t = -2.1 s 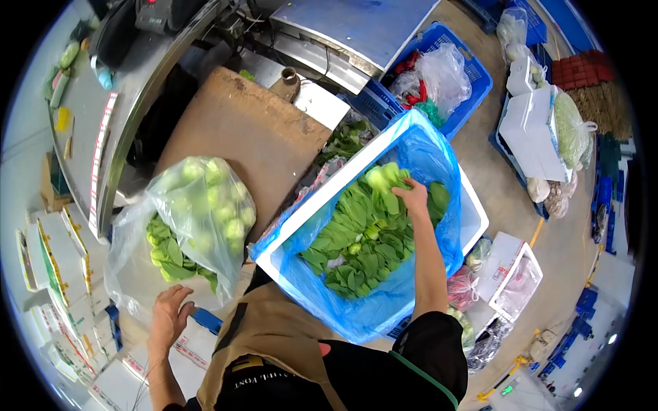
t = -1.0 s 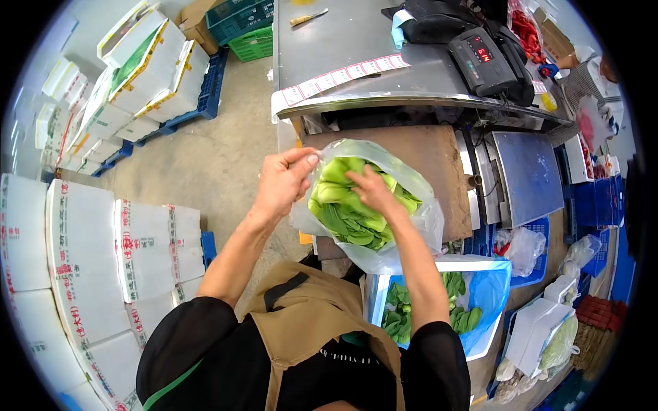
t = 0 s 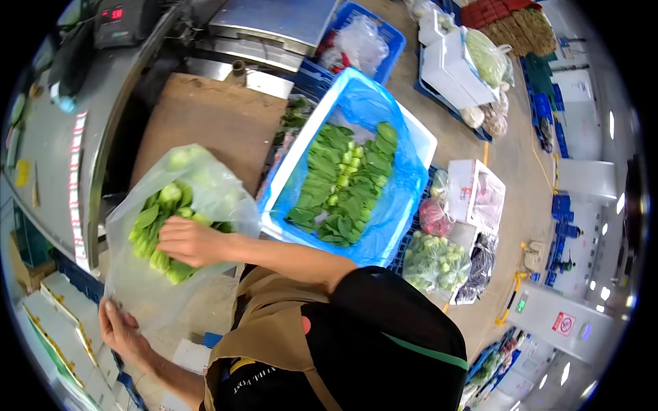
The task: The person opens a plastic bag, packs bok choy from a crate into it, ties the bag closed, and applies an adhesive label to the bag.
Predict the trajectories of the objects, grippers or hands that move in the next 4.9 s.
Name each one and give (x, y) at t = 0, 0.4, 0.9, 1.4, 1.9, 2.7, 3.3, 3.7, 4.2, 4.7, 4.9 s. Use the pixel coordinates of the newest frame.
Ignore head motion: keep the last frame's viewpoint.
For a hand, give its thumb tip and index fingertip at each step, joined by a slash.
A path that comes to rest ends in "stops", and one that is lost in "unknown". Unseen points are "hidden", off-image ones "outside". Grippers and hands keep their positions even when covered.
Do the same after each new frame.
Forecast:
clear plastic bag: (180, 231) (179, 221) (181, 222) (187, 219) (179, 224) stops
head of bok choy: hidden (384, 143) (384, 143) (385, 146) (356, 153) (323, 164) (327, 146) (334, 145) (341, 140) (329, 139) (312, 134)
yellowish bok choy leaves: hidden hidden hidden hidden hidden hidden hidden (365, 167) (343, 176) (319, 185) (315, 218)
left hand: (106, 302)/(106, 294) (118, 293)/(113, 288) (127, 276)/(120, 273) (140, 264)/(129, 259) (328, 184)/(328, 177) (340, 191)/(340, 193) (339, 156)/(337, 153) (341, 151)/(343, 150) (339, 144)/(336, 141) (333, 145)/(332, 144) (319, 137)/(327, 137)
right hand: (173, 249)/(163, 241) (369, 171)/(370, 144) (373, 163)/(376, 147) (381, 159)/(383, 153) (356, 176)/(356, 171) (339, 162)/(339, 148) (347, 161)/(351, 149) (360, 155)/(366, 147) (351, 150)/(358, 146) (339, 160)/(349, 155) (335, 175)/(343, 169)

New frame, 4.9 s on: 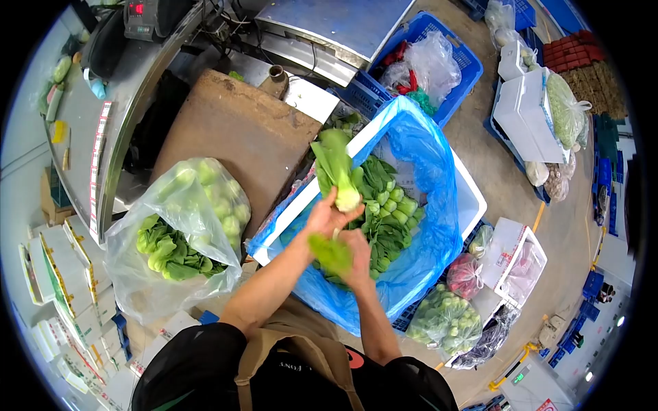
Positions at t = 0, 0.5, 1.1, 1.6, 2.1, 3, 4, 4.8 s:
head of bok choy: (337, 173) (347, 169) (387, 191) (394, 199) (399, 200) (412, 245) hidden hidden
yellowish bok choy leaves: (330, 252) (463, 87) (393, 81) (393, 81) (393, 81) (393, 81) (393, 81) hidden
bunch of bok choy: hidden hidden hidden hidden hidden (391, 248) (367, 240) (230, 288)
left hand: (337, 186)/(349, 186) (331, 182)/(358, 182) (364, 220)/(359, 189) (367, 229)/(366, 202) (366, 220)/(362, 206) (351, 253)/(371, 224) (317, 256)/(321, 225) (164, 304)/(181, 296)
right hand: (335, 244)/(344, 241) (465, 103)/(465, 100) (404, 198)/(379, 177) (411, 227)/(388, 181) (388, 211)/(380, 193) (392, 250)/(400, 245) (362, 275)/(382, 228) (245, 299)/(227, 278)

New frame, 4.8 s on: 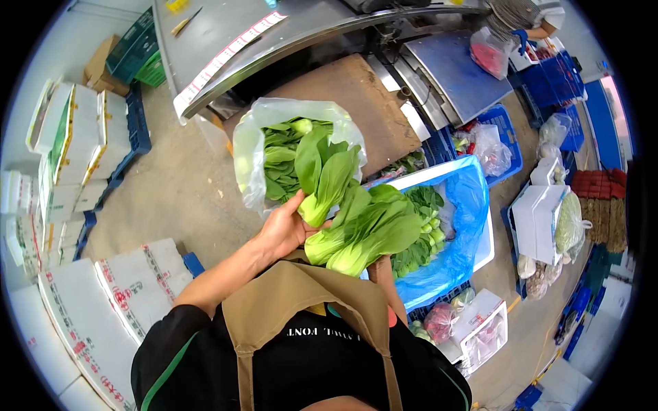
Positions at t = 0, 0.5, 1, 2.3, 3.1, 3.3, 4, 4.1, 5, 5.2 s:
clear plastic bag: (293, 152) (293, 152) (284, 153) (307, 152) (304, 148) (300, 144) (301, 156) (300, 150) (291, 148) (291, 148)
bunch of bok choy: (355, 211) (346, 209) (345, 165) (314, 160) (303, 142) (300, 139) (296, 148) (296, 148) hidden hidden
left hand: (302, 190)/(321, 193) (296, 183)/(314, 197) (234, 148)/(233, 141) (286, 182)/(292, 175) (307, 143)/(311, 129) (306, 133)/(308, 120) (332, 139)/(322, 121) (330, 135)/(321, 115) (329, 162)/(332, 142) (325, 164)/(327, 143)
right hand: (391, 215)/(376, 197) (371, 209)/(359, 192) (341, 177)/(336, 162) (341, 154)/(335, 136) (305, 111)/(294, 97) (289, 114)/(285, 85) (396, 150)/(388, 141) (384, 144)/(377, 139) (414, 259)/(435, 244) (411, 257)/(429, 242)

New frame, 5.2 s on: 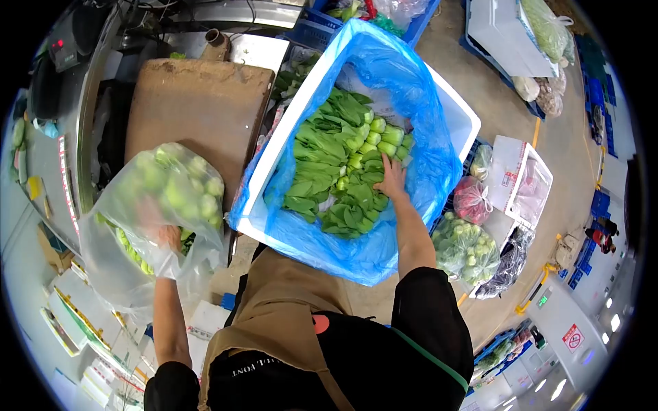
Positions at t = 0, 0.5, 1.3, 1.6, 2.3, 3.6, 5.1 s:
clear plastic bag: (156, 221) (156, 221) (161, 221) (165, 215) (159, 235) (165, 224) (165, 224)
bunch of bok choy: (375, 173) (387, 168) (135, 275) (162, 245) (157, 259) hidden hidden
bunch of bok choy: (352, 212) (352, 212) hidden hidden hidden (349, 214) (297, 247)
left hand: (180, 219)/(164, 202) (178, 226)/(158, 209) (217, 270)/(214, 265) (228, 284)/(227, 280) (182, 244)/(168, 234) (191, 224)/(172, 213) (153, 287)/(146, 277)
right hand: (376, 186)/(384, 155) (395, 180)/(401, 171) (148, 287)/(134, 271) (190, 260)/(175, 261) (201, 250)/(194, 246) (356, 213)/(367, 176) (348, 260)/(360, 227)

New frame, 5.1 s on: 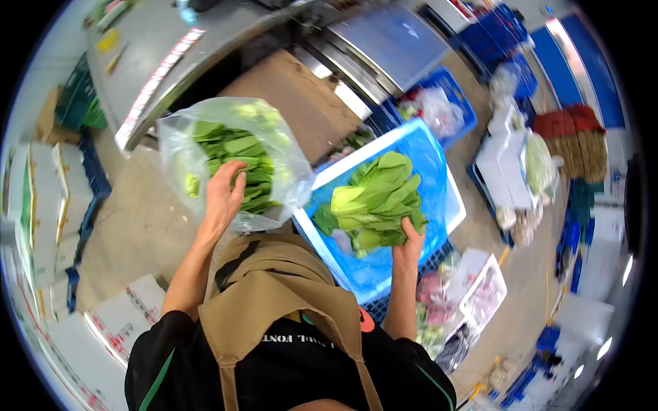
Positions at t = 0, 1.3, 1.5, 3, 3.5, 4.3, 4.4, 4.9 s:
clear plastic bag: (236, 162) (222, 160) (225, 160) (252, 160) (256, 158) (242, 160) (242, 159) (248, 164)
bunch of bok choy: (376, 203) (228, 158) (202, 165) (274, 155) hidden hidden hidden hidden
left hand: (243, 175)/(242, 165) (131, 178)/(135, 174) (134, 176)/(139, 170) (222, 172)/(220, 157) (309, 180)/(309, 174) (312, 187)/(309, 181) (310, 189)/(307, 182) (295, 201)/(293, 198)
right hand: (405, 219)/(412, 207) (241, 163)/(244, 159) (221, 184)/(230, 159) (382, 217)/(393, 213) (379, 206)/(392, 195) (351, 184)/(360, 169) (347, 183)/(358, 168) (355, 178)/(360, 168)

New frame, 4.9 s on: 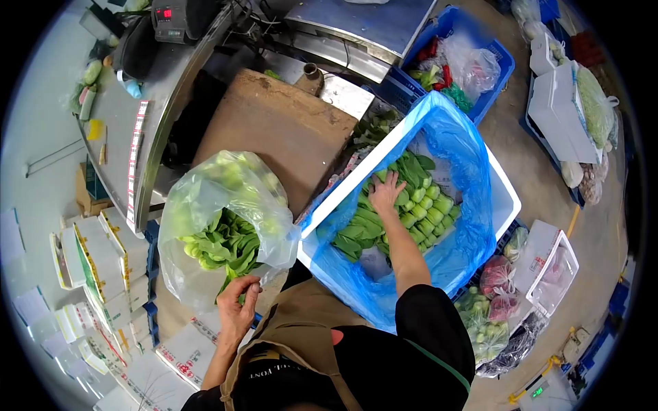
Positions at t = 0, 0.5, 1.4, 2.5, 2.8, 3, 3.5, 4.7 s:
clear plastic bag: (228, 228) (223, 228) (217, 233) (156, 291) (146, 293) (145, 291) (157, 282) (111, 292)
bunch of bok choy: (389, 185) (389, 181) (386, 186) (179, 307) (190, 258) (203, 250) (182, 274) (114, 282)
left hand: (255, 286)/(255, 281) (203, 279)/(202, 274) (209, 289)/(208, 284) (134, 299)/(136, 293) (130, 297)/(134, 290) (131, 295)/(136, 289) (145, 298)/(154, 290) (77, 280)/(78, 267)
right hand: (373, 188)/(377, 174) (376, 178)/(385, 164) (368, 191)/(378, 171) (194, 311)/(176, 275) (192, 273)/(174, 262) (207, 275)/(188, 265) (204, 289)/(192, 279) (86, 235)/(99, 251)

